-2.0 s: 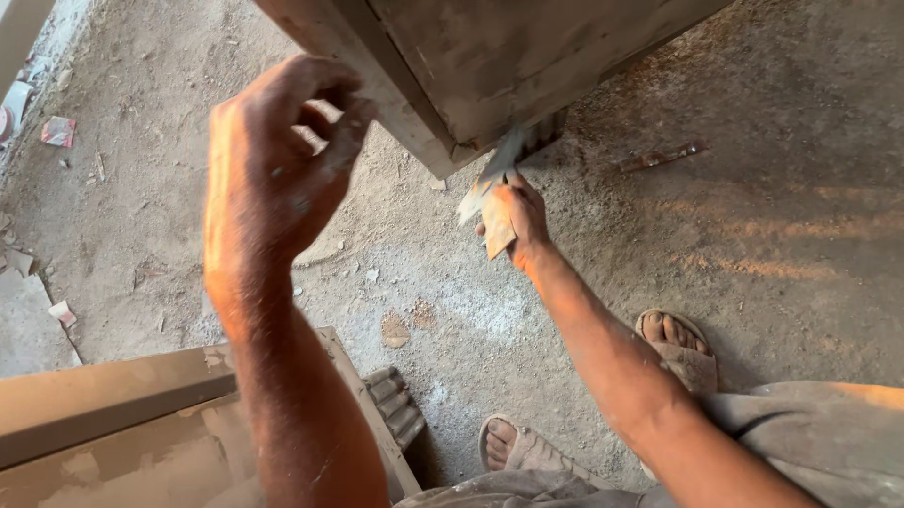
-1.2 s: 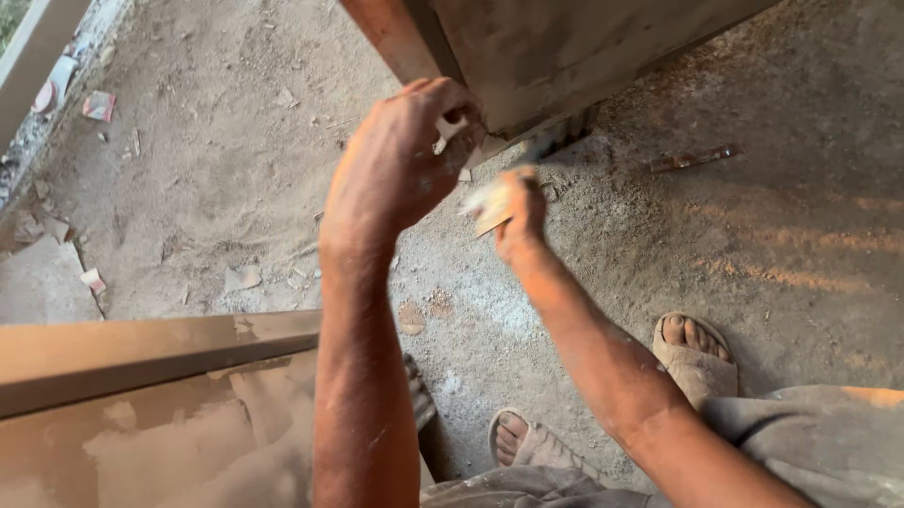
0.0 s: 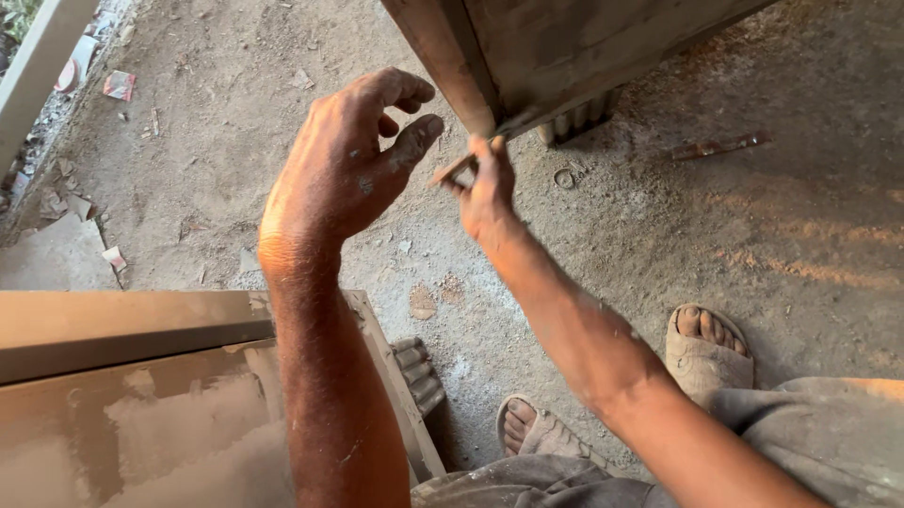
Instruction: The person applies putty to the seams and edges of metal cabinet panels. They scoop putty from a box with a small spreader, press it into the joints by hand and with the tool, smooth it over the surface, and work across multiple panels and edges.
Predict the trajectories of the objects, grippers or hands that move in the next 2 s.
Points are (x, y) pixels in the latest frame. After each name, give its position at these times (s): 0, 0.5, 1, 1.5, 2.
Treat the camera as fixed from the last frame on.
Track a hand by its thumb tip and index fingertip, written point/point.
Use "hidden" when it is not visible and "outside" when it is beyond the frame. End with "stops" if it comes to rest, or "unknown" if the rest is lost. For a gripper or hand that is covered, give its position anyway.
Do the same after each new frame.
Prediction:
wide T-shaped putty knife: (469, 159) (470, 154) (462, 154) (475, 199) (429, 152)
left hand: (441, 126)/(425, 90) (423, 131)/(410, 96) (414, 134)/(399, 99) (388, 132)/(372, 94) (395, 138)/(380, 102)
right hand: (492, 145)/(488, 145) (491, 152)/(492, 148) (469, 138)/(467, 141) (471, 187)/(476, 177) (433, 148)/(446, 123)

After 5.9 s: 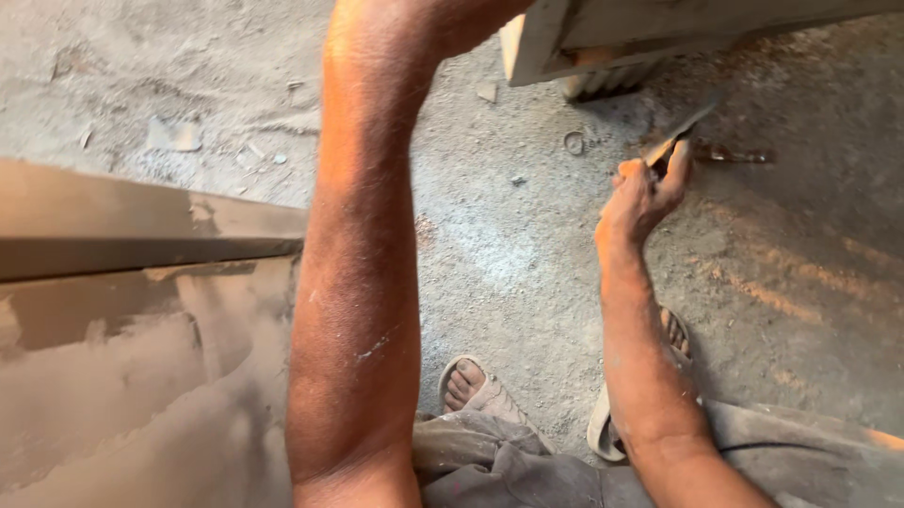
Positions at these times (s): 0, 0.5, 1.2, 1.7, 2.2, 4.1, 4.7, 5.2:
wide T-shaped putty knife: (672, 138) (689, 154) outside hidden hidden hidden hidden hidden
right hand: (630, 165)/(668, 135) (678, 165)/(705, 138) outside/(903, 159) unknown

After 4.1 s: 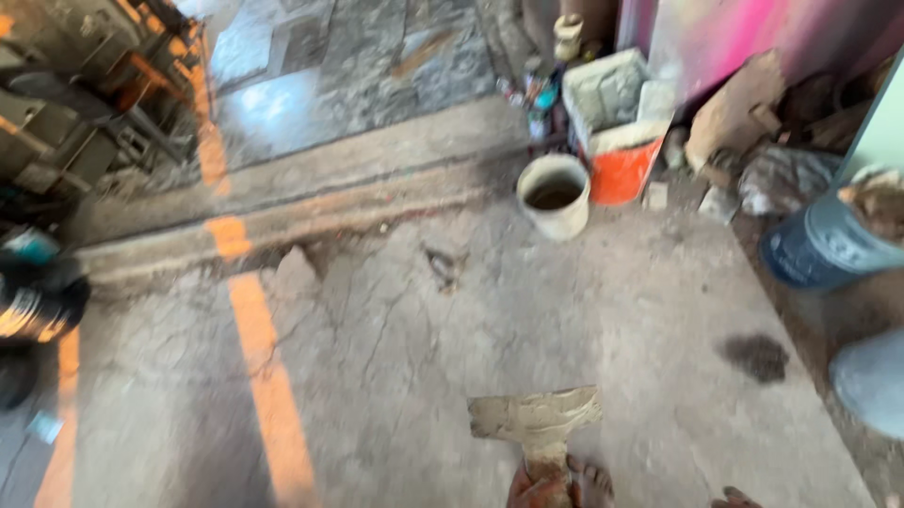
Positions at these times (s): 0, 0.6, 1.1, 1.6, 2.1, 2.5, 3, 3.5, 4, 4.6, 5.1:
wide T-shaped putty knife: (540, 428) (517, 216) (561, 126) (591, 122) (602, 109) (608, 118) (595, 136) (609, 130) (622, 118) stops
small rectangular metal scraper: (655, 102) (655, 102) (655, 102) (654, 102) (608, 60) (626, 53) (648, 106) (642, 135) (659, 91) (634, 65) (673, 81)
left hand: (557, 473)/(555, 438) (531, 235)/(536, 232) (559, 139)/(562, 143) (585, 132)/(588, 139) (599, 115)/(604, 126) (592, 126)/(600, 131) (579, 143)/(584, 145) (599, 135)/(593, 147) (613, 124)/(612, 133) (606, 132)/(613, 130) (600, 132)/(605, 114)
right hand: (715, 449)/(706, 453) (593, 210)/(597, 206) (652, 159)/(675, 159) (653, 129)/(672, 123) (608, 98)/(610, 87) (617, 94)/(624, 81) (636, 136)/(640, 139) (631, 169)/(649, 162) (649, 127)/(661, 127) (628, 101)/(633, 95) (660, 113)/(664, 121)

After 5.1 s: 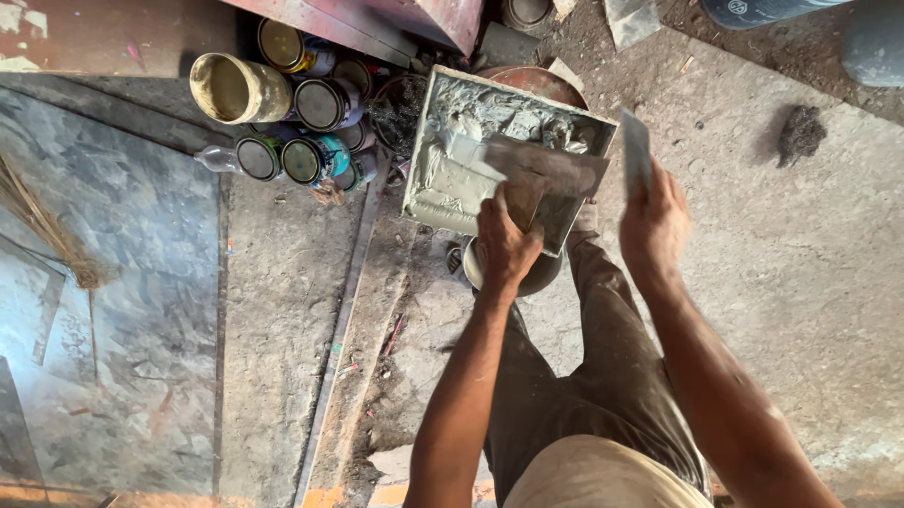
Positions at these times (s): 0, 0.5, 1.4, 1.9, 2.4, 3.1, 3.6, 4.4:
wide T-shaped putty knife: (538, 175) (516, 170) (556, 253) (527, 224) (480, 208) (504, 212) (504, 224) (515, 207)
small rectangular metal scraper: (636, 152) (550, 196) (596, 132) stops
left hand: (536, 219)/(501, 182) (537, 209)/(484, 186) (535, 289)/(519, 248) (531, 258)/(542, 250) (411, 244)/(427, 228) (395, 241)/(421, 225) (392, 248)/(424, 227) (389, 252)/(418, 234)
right hand: (632, 177)/(637, 168) (573, 243)/(562, 203) (611, 129)/(616, 92) (564, 229)/(561, 200) (475, 215)/(468, 187) (482, 220)/(473, 204) (481, 229)/(473, 204) (488, 210)/(480, 208)

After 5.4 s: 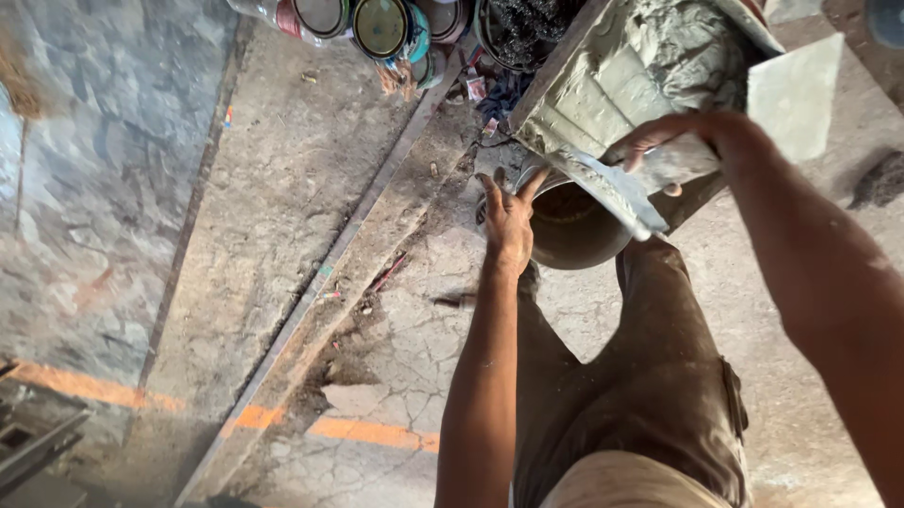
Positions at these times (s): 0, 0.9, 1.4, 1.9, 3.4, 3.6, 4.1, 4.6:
wide T-shaped putty knife: (626, 183) (801, 498) outside outside outside outside outside outside
left hand: (480, 173)/(496, 162) (515, 239)/(541, 236) (830, 478)/(792, 475) outside outside outside outside outside
right hand: (619, 173)/(600, 159) outside/(785, 500) outside outside outside outside outside outside

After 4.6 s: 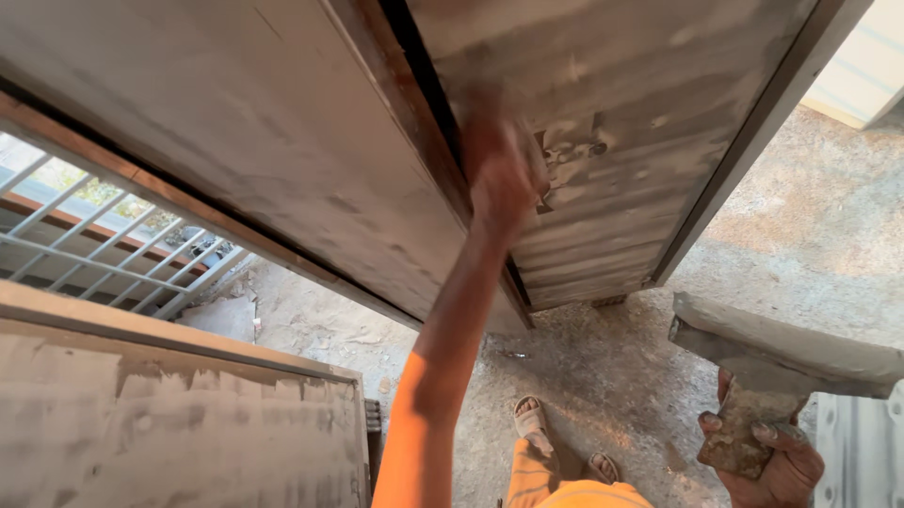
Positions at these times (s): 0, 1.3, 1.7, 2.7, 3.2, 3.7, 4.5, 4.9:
wide T-shaped putty knife: (774, 373) (755, 400) (638, 350) (490, 297) (582, 245) (575, 210) (564, 183) (569, 217)
metal cabinet door with lock cutout: (614, 134) (594, 184) (586, 190) (573, 209) (586, 210) (600, 194) (607, 179) (605, 194)
plain metal cabinet door: (290, 148) (315, 170) stops
left hand: (516, 127)/(501, 93) (488, 170)/(461, 157) (485, 187)/(487, 194) (462, 226)/(461, 193) (468, 204)/(471, 176) (477, 223)/(486, 191) (484, 240)/(494, 211) (476, 232)/(511, 208)
right hand: (760, 432)/(788, 359) (746, 460)/(764, 391) (621, 376)/(640, 340) (475, 324)/(498, 294) (575, 279)/(567, 265) (572, 251)/(561, 237) (557, 211)/(539, 196) (569, 249)/(548, 239)

